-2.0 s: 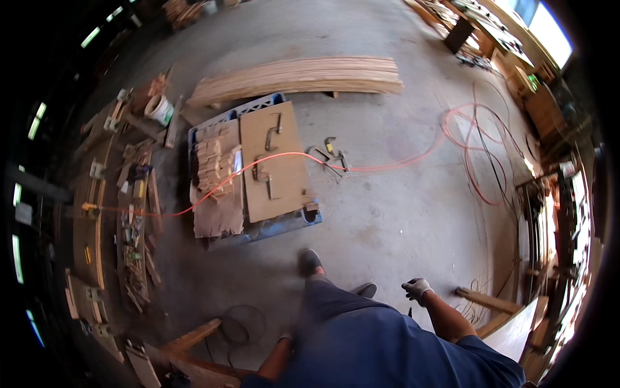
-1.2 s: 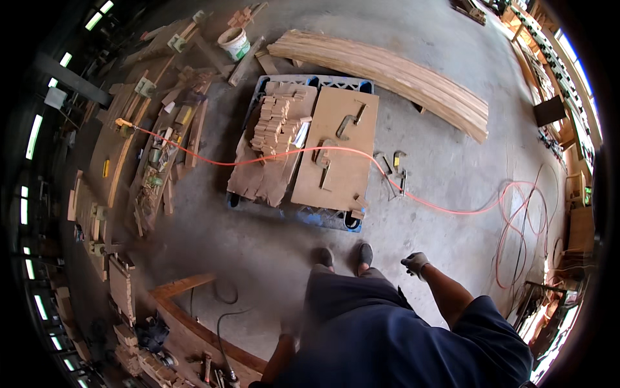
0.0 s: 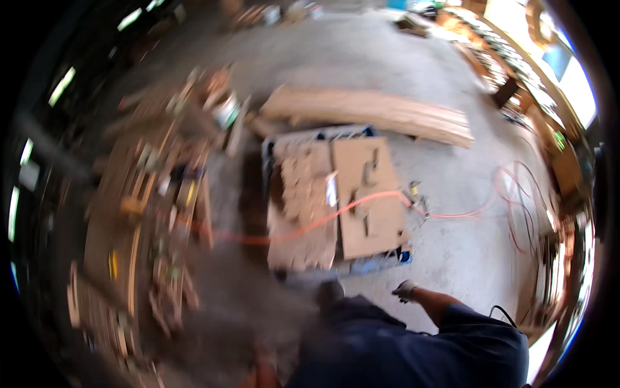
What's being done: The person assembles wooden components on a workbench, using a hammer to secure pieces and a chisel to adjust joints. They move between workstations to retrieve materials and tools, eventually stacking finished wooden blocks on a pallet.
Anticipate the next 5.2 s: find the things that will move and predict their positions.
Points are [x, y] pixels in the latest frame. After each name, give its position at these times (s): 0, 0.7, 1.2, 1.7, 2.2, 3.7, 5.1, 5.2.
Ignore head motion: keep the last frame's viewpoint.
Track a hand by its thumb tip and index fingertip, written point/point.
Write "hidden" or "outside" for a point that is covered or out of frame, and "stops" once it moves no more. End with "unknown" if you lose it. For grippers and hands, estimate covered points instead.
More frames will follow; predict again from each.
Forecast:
left hand: [262, 328]/[263, 326] [228, 294]/[230, 294] [228, 267]/[231, 268] [237, 249]/[237, 250] [229, 219]/[229, 220] [238, 227]/[237, 230] [231, 238]/[232, 239] [240, 233]/[239, 232]
right hand: [391, 295]/[396, 296] [354, 308]/[357, 316] [326, 320]/[326, 323] [334, 299]/[334, 302] [294, 300]/[293, 303] [301, 285]/[304, 288] [267, 297]/[274, 303] [264, 297]/[275, 301]

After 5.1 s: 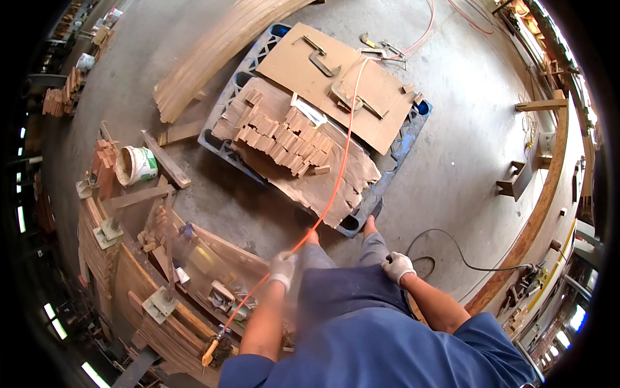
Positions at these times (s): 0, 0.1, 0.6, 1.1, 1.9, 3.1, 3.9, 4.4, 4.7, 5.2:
bunch of small wooden blocks: hidden hidden [294, 166] [294, 166] [295, 166] [300, 168] [309, 203] [423, 268] [483, 276] [552, 235]
small wooden block: hidden hidden hidden hidden hidden [307, 164] [304, 185] [416, 234] [465, 247] [528, 228]
left hand: [293, 256]/[292, 255] [295, 245]/[290, 244] [300, 190]/[281, 177] [285, 171]/[271, 167] [303, 175]/[282, 160] [306, 178]/[290, 159] [323, 222]/[281, 194] [407, 275]/[405, 255] [457, 274]/[487, 262] [533, 241]/[556, 223]
right hand: [383, 264]/[389, 259] [380, 266]/[387, 257] [374, 255]/[386, 241] [379, 256]/[388, 239] [380, 255]/[389, 238] [380, 256]/[389, 239] [388, 239]/[392, 233] [418, 279]/[417, 280] [436, 281]/[434, 279] [489, 260]/[483, 258]

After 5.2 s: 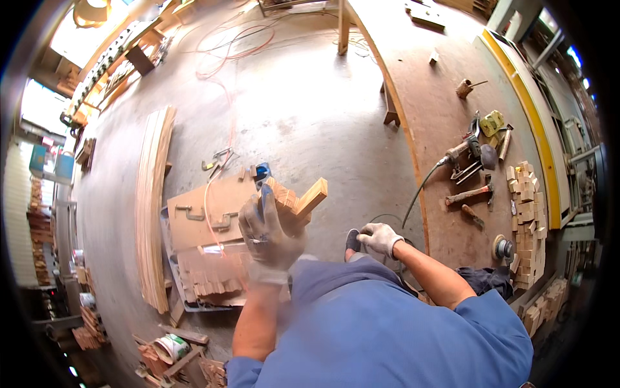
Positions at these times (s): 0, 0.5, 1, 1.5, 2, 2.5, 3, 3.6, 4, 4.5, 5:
bunch of small wooden blocks: [285, 197] [326, 111] [364, 71] [410, 65] [430, 74] [426, 78] [421, 87] [422, 88] [421, 85] [418, 87] [421, 81]
small wooden block: [311, 198] [350, 132] [380, 98] [415, 89] [425, 101] [436, 99] stops
left hand: [302, 216]/[269, 189] [329, 138]/[321, 96] [360, 93]/[361, 55] [406, 76]/[415, 50] [421, 78]/[433, 67] [424, 84]/[430, 68] [411, 81]/[413, 79] [414, 82]/[414, 83] [411, 76]/[412, 79] [406, 78]/[408, 77] [409, 68]/[410, 66]
right hand: [359, 237]/[362, 236] [349, 125]/[355, 115] [378, 80]/[385, 82] [423, 70]/[424, 76] [434, 83]/[437, 94] [421, 90]/[425, 103] [420, 87]/[427, 102] [418, 89]/[431, 101] [420, 90]/[430, 101] [421, 92]/[423, 99] [425, 90]/[430, 99]

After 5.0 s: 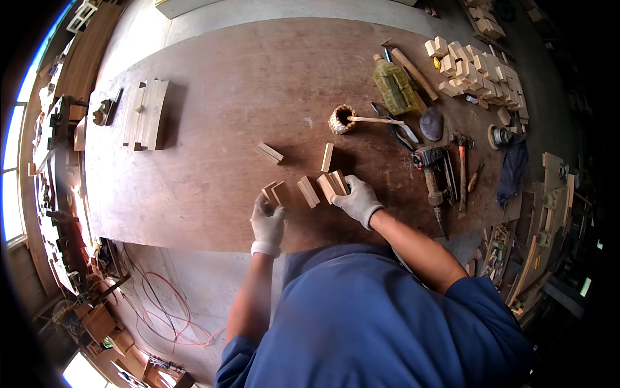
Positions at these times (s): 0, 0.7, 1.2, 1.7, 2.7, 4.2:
bunch of small wooden blocks: [308, 191] [317, 191] [320, 189] [307, 192] [318, 171] [283, 114]
small wooden block: [327, 157] [327, 154] [336, 165] [333, 182] hidden hidden
small grooved wooden block: [270, 153] [270, 153] [270, 153] [270, 153] [270, 153] [260, 117]
left hand: [284, 206]/[271, 193] [321, 208]/[304, 177] [314, 201]/[305, 176] [328, 207]/[318, 175] [314, 192]/[296, 173] [263, 154]/[248, 132]
right hand: [333, 197]/[341, 185] [320, 166]/[335, 162] [348, 167]/[344, 172] [337, 191]/[346, 187] [325, 187]/[339, 164] [354, 218]/[367, 197]

